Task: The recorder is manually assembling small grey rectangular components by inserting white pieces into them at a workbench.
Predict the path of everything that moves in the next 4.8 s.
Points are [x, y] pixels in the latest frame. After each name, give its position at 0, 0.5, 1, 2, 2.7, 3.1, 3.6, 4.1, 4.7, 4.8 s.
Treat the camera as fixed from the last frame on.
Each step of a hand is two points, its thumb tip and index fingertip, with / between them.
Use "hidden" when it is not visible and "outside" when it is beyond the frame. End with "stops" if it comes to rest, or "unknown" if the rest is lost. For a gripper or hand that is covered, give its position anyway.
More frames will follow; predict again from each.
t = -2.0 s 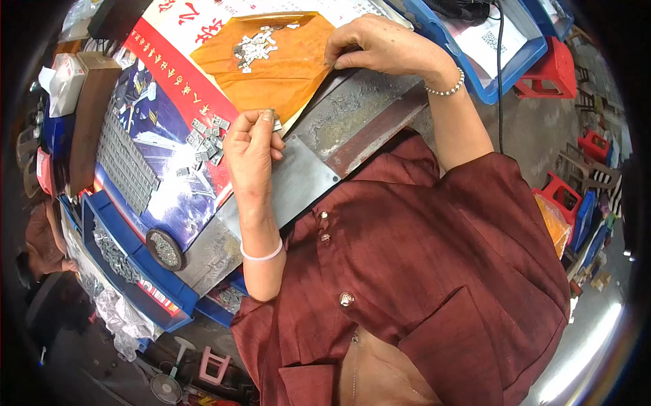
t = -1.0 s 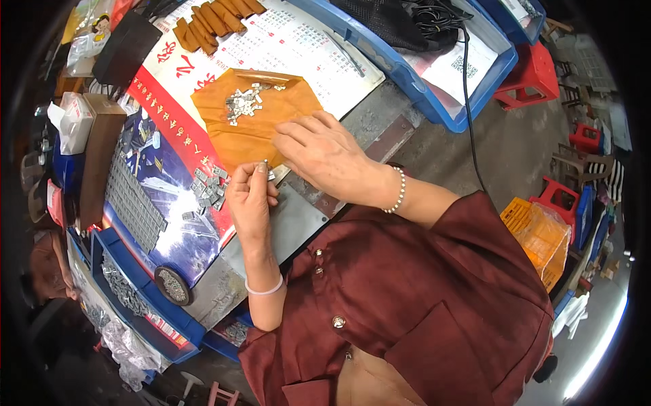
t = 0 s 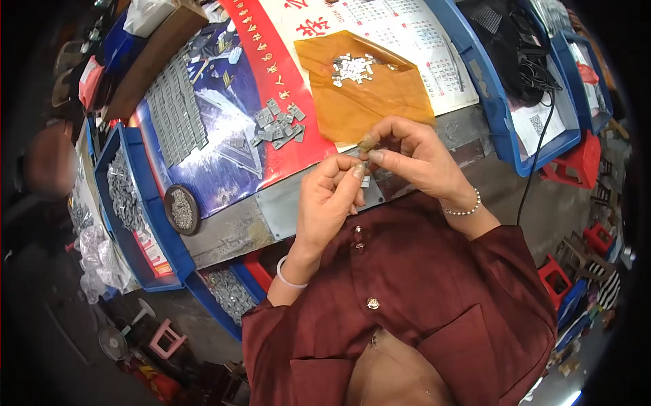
small grey rectangular component: [365, 182] [358, 185] hidden hidden hidden [346, 189] [340, 183] [334, 183] [330, 193] [330, 193]
left hand: [359, 167]/[365, 170] [349, 173]/[357, 173] [365, 175]/[368, 178] [342, 179]/[346, 173] [346, 180]/[344, 168] [337, 179]/[338, 180] [328, 180]/[334, 170] [328, 184]/[318, 159] [333, 194]/[319, 176] [333, 194]/[319, 175]
right hand: [374, 156]/[367, 144] [365, 158]/[365, 145] [365, 165]/[365, 150] [345, 170]/[348, 163] [362, 165]/[349, 146] [354, 171]/[346, 150] [348, 172]/[346, 159] [345, 176]/[340, 160] [335, 180]/[335, 165] [335, 181]/[335, 167]

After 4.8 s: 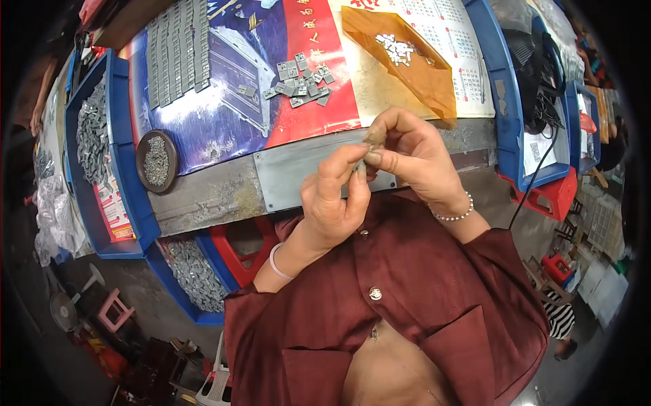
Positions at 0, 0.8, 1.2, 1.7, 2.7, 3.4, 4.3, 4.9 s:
small grey rectangular component: [359, 164] [348, 150] [349, 166] [339, 154] [315, 129] [339, 177] [339, 182] [337, 182]
left hand: [358, 167]/[354, 141] [341, 157]/[345, 135] [341, 158]/[348, 155] [321, 138]/[339, 121] [301, 137]/[312, 121] [332, 166]/[334, 162] stops
right hand: [369, 152]/[371, 138] [378, 135]/[366, 128] [385, 114]/[359, 111] [354, 161]/[342, 139] [346, 155]/[345, 151] [348, 161]/[348, 158] [356, 152]/[356, 141] [352, 145]/[350, 139]

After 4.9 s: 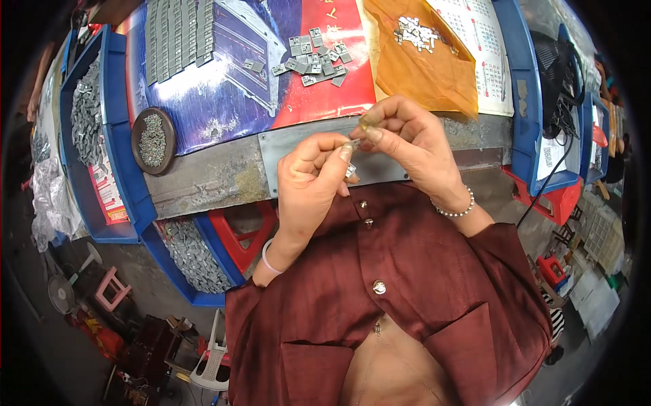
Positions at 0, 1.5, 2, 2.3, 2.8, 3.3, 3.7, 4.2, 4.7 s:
small grey rectangular component: [350, 171] hidden [362, 175] [358, 150] [353, 143] [350, 135] [349, 132] [347, 134] [354, 143]
left hand: [347, 150]/[351, 145] [360, 156]/[357, 153] [354, 152]/[354, 147] [346, 145]/[349, 128] [338, 143]/[344, 137] [337, 142]/[340, 126] [337, 143]/[339, 126] [339, 146]/[341, 129] [346, 153]/[350, 139]
right hand: [371, 131]/[368, 125] [381, 153]/[375, 124] [374, 148]/[374, 130] [381, 143]/[383, 126] [367, 147]/[373, 123] [365, 143]/[368, 121] [362, 139]/[368, 116] [361, 138]/[364, 114] [363, 145]/[364, 124]

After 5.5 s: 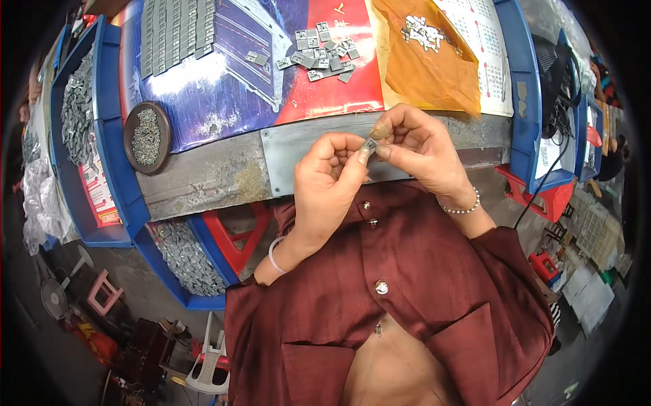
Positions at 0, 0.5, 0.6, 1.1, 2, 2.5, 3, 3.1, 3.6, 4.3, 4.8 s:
small grey rectangular component: [369, 146] [365, 144] [361, 143] [353, 136] [347, 148] [344, 148] [280, 16] outside outside outside hidden
left hand: [362, 153]/[363, 144] [361, 152]/[358, 142] [360, 149]/[357, 139] [352, 144]/[349, 128] [345, 158]/[334, 121] [344, 155]/[334, 119] [330, 145]/[312, 103] [305, 139]/[282, 99] [286, 158]/[262, 148] [286, 156]/[272, 145] [284, 149]/[276, 135]
right hand: [380, 148]/[377, 134] [376, 141]/[373, 127] [374, 139]/[373, 126] [364, 132]/[360, 114] [364, 149]/[361, 125] [362, 148]/[357, 130] [357, 149]/[341, 135] [343, 92]/[326, 74] outside outside [275, 63]/[265, 45]

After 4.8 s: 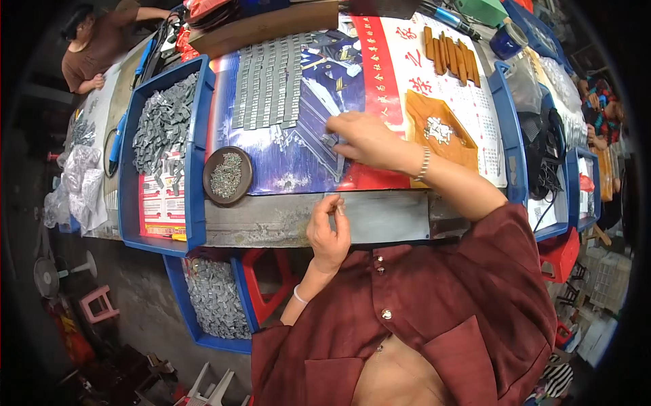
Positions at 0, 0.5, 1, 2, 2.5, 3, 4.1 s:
small grey rectangular component: [330, 140] [325, 177] [371, 197] [373, 209] [392, 206] [405, 185] [406, 198]
left hand: [338, 210]/[335, 198] [335, 201]/[317, 178] [366, 204]/[370, 188] [374, 211]/[374, 198] [392, 206]/[395, 196] [401, 195]/[401, 183] [404, 203]/[405, 198]
right hand: [340, 146]/[335, 132] [337, 179]/[325, 157] [387, 196]/[383, 182] [449, 142]/[448, 136] [446, 153]/[449, 144] [416, 184]/[421, 174] [416, 196]/[413, 185]

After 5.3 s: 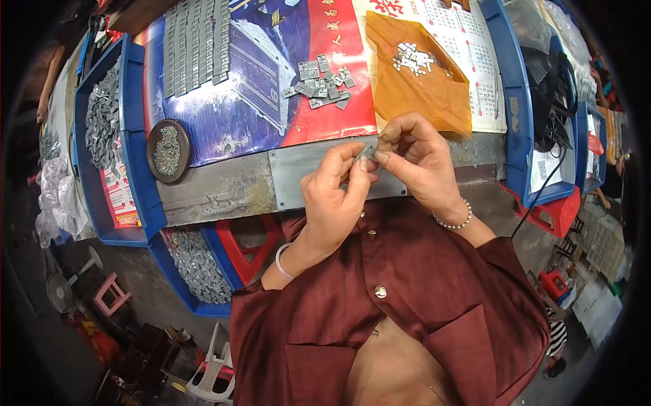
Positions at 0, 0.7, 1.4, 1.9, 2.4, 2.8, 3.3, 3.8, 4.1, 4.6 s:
small grey rectangular component: [367, 152] [359, 146] [356, 150] [362, 160] [365, 152] [356, 147] [351, 144] [355, 154] [358, 159] [361, 169]
left hand: [363, 162]/[361, 147] [358, 156]/[355, 138] [356, 157]/[359, 150] [362, 166]/[361, 158] [357, 163]/[361, 149] [355, 158]/[354, 145] [353, 154]/[350, 143] [355, 163]/[357, 157] [359, 167]/[359, 160] [358, 173]/[359, 170]
right hand: [382, 154]/[386, 139] [371, 145]/[373, 123] [370, 149]/[368, 139] [379, 158]/[384, 142] [375, 152]/[389, 136] [365, 148]/[378, 133] [362, 140]/[364, 128] [368, 157]/[365, 139] [370, 160]/[368, 141] [369, 171]/[365, 150]

